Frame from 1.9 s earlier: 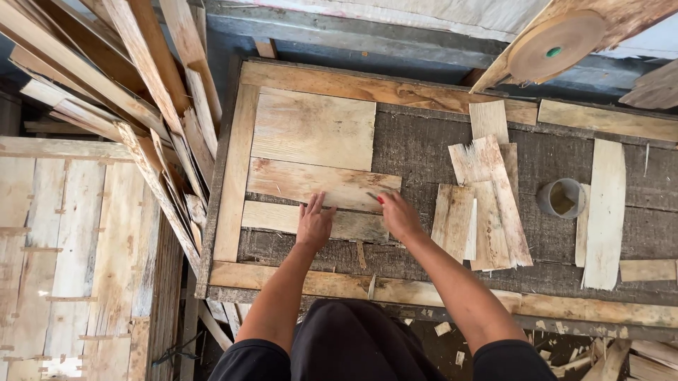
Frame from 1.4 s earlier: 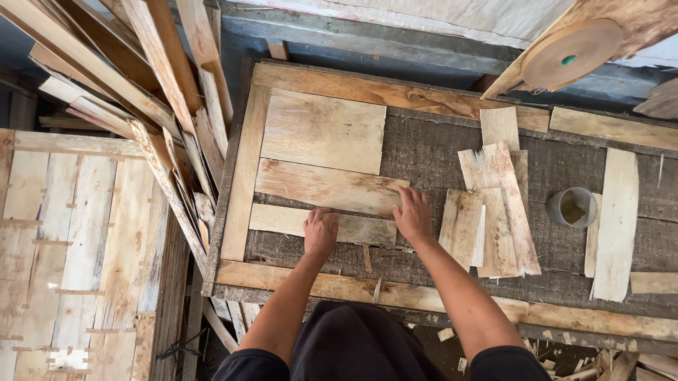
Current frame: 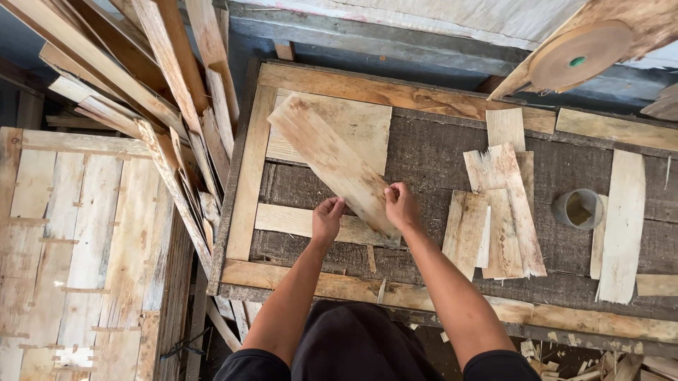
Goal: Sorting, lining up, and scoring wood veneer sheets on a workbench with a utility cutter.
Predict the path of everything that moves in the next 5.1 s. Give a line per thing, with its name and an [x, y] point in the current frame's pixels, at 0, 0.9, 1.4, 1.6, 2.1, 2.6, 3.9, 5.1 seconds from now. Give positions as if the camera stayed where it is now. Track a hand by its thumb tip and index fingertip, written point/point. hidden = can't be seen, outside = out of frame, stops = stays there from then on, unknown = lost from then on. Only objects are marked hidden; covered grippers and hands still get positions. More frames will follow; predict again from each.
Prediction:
brown-stained wood veneer sheet: [335, 164] [344, 174] [345, 176] [346, 180] [356, 202] [355, 206] [345, 203] [342, 196]
red utility cutter: hidden [431, 253] [431, 253] [431, 253] [431, 253] [431, 253] [403, 241] [374, 221]
left hand: [342, 199]/[346, 201] [344, 200]/[349, 203] [336, 194]/[340, 197] [325, 185]/[334, 186] [336, 198]/[340, 198] [334, 195]/[340, 196] [327, 199]/[328, 198] [331, 206]/[331, 205]
right hand: [387, 189]/[389, 190] [379, 204]/[380, 202] [379, 206]/[381, 205] [379, 209]/[383, 210] [375, 206]/[377, 188] [367, 210]/[372, 194] [405, 246]/[405, 229] [359, 226]/[370, 214]

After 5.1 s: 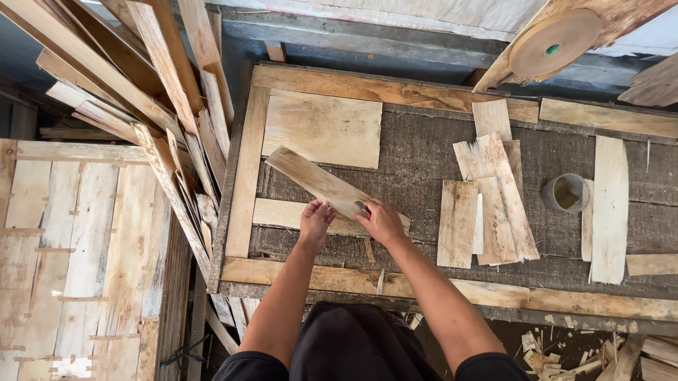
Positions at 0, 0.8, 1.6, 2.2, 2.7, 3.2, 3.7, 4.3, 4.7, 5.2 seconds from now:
brown-stained wood veneer sheet: [335, 192] [338, 193] [338, 188] [354, 172] [350, 201] [346, 198] [346, 197] stops
red utility cutter: [366, 210] [363, 210] [374, 212] [395, 187] [363, 212] [358, 208] [357, 205] [355, 201] [354, 199] [353, 208]
left hand: [325, 201]/[325, 201] [329, 202]/[329, 202] [317, 189]/[324, 191] [331, 195]/[331, 198] [319, 198]/[321, 200] [317, 210]/[306, 205] [319, 211]/[323, 174] [322, 215]/[328, 180] [324, 215]/[327, 176] [323, 210]/[325, 178]
right hand: [353, 219]/[363, 208] [349, 221]/[359, 208] [355, 210]/[360, 201] [383, 183]/[385, 179] [350, 226]/[364, 212] [355, 216]/[355, 205] [345, 228]/[360, 185] [352, 221]/[356, 177] [356, 210]/[359, 208] [349, 213]/[350, 208]

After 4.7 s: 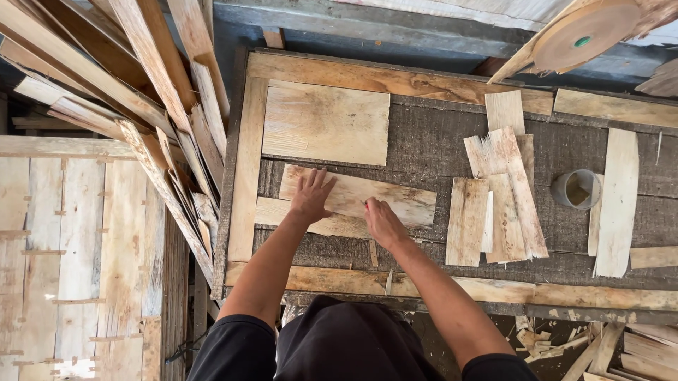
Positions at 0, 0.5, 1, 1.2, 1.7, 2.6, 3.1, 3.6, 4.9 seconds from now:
red utility cutter: [370, 205] [369, 214] [368, 216] [368, 215] [370, 215] [369, 213] [381, 212] [389, 214] [415, 220]
right hand: [367, 210]/[370, 209] [359, 214]/[361, 209] [355, 212]/[354, 205] [356, 213]/[354, 205] [357, 211]/[354, 206] [365, 209]/[351, 200] [370, 211]/[370, 210] [381, 213]/[377, 210] [406, 219]/[403, 216]

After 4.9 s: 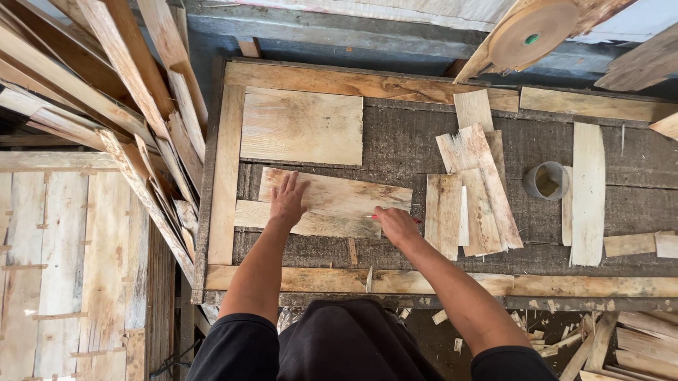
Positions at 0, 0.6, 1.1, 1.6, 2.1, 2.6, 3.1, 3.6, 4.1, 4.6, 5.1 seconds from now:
red utility cutter: [393, 218] [392, 227] [375, 220] [376, 220] [383, 219] [388, 221] [397, 222] [411, 224] [397, 225] [393, 224] [391, 216]
left hand: [306, 210]/[308, 182] [342, 219]/[326, 187] [339, 220]/[324, 188] [339, 219]/[324, 188] [339, 220]/[323, 188] [338, 219]/[322, 188] [336, 219]/[321, 187] [337, 219]/[322, 187] [338, 221]/[324, 187] [336, 213]/[324, 186] [329, 213]/[324, 186]
right hand: [385, 217]/[382, 215] [380, 225]/[379, 223] [366, 221]/[366, 217] [366, 218]/[365, 218] [376, 216]/[371, 215] [383, 217]/[375, 216] [390, 217]/[384, 217] [402, 221]/[401, 220] [391, 228]/[394, 222] [388, 231]/[391, 222] [385, 219]/[393, 217]

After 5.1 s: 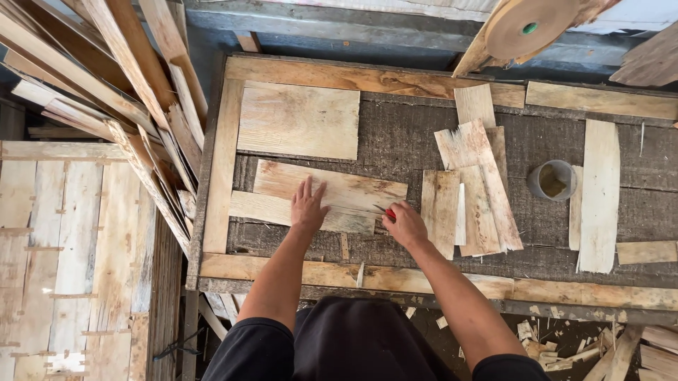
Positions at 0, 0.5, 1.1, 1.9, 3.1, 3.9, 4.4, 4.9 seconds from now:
red utility cutter: [390, 214] [354, 214] [331, 214] [299, 203] [294, 202] [301, 199] [309, 199] [318, 200]
left hand: [328, 209]/[324, 181] [300, 207]/[302, 191] [286, 211]/[292, 186] [276, 193]/[284, 179] [271, 192]/[282, 178] [269, 188]/[279, 180] stops
right hand: [383, 217]/[392, 215] [347, 221]/[353, 210] [327, 217]/[332, 211] [292, 205]/[291, 200] [286, 201]/[280, 196] [294, 198]/[288, 195] [302, 198]/[297, 197] [313, 200]/[308, 199]

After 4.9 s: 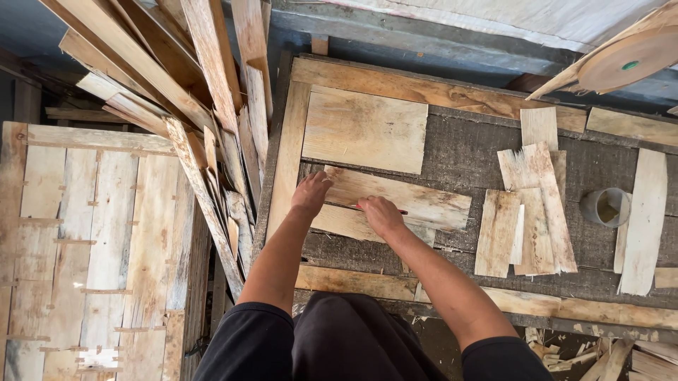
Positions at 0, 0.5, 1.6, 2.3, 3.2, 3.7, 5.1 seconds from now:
brown-stained wood veneer sheet: [396, 198] [396, 198] [396, 198] [396, 198] [396, 198] [399, 203] [376, 192]
red utility cutter: [377, 208] [377, 209] [387, 211] [409, 216] [401, 231] [465, 230] [447, 224]
thin veneer offcut sliver: hidden hidden hidden [387, 216] [386, 249] [394, 257] [394, 257]
left hand: [320, 191]/[332, 183] [337, 202]/[330, 179] [335, 202]/[328, 177] [335, 202]/[328, 178] [326, 195]/[330, 183] [383, 232]/[387, 212] [400, 233]/[414, 211]
right hand: [372, 208]/[365, 206] [372, 207]/[364, 206] [381, 209]/[372, 208] [403, 213]/[393, 214] [397, 234]/[401, 233] [457, 231]/[466, 229] [441, 227]/[444, 225]

